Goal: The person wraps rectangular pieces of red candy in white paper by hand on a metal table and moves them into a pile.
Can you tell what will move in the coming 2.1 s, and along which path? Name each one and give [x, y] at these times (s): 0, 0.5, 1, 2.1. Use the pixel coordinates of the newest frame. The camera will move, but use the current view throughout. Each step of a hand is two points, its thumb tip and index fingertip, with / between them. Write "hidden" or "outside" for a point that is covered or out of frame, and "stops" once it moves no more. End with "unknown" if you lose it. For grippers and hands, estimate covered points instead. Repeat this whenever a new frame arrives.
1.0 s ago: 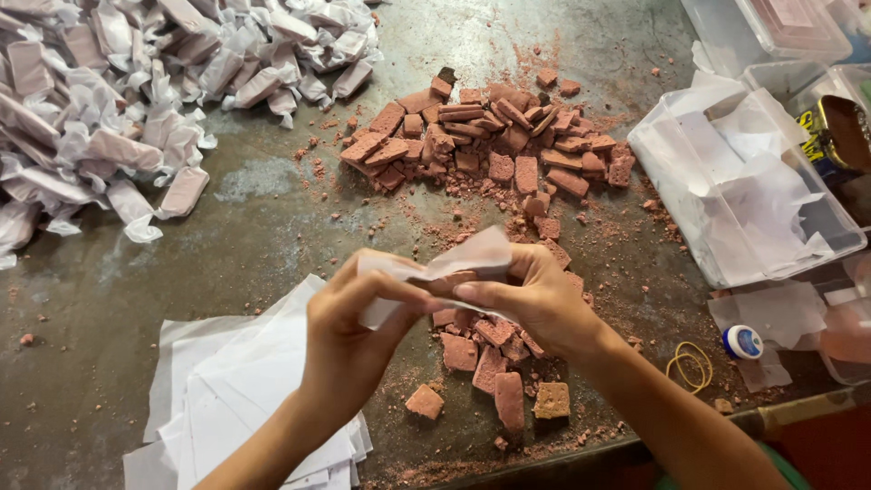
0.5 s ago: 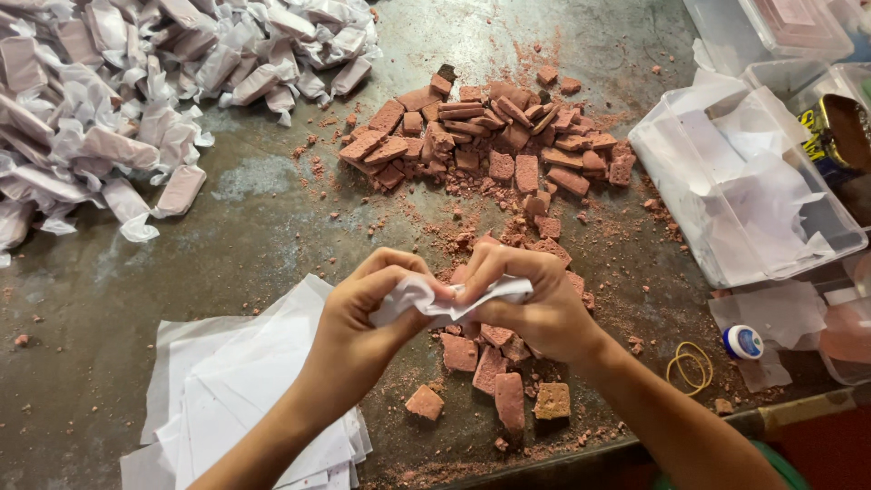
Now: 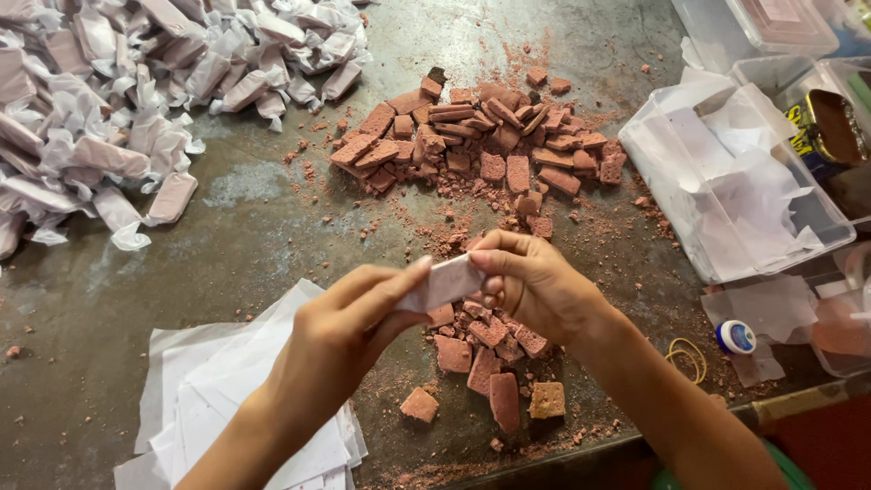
red candy piece in white paper wrapper: [446, 282] [446, 303] hidden hidden
translucent white paper sheet: [261, 357] [261, 357] [301, 353] [287, 305]
rectangular red candy piece: [517, 173] [517, 173] [517, 173] [500, 234]
left hand: [421, 316]/[423, 261] [424, 328]/[423, 329] [284, 367]/[250, 347] [260, 300]/[245, 257]
right hand: [473, 263]/[477, 261] [461, 272]/[465, 265] [573, 201]/[533, 161] [518, 232]/[504, 236]

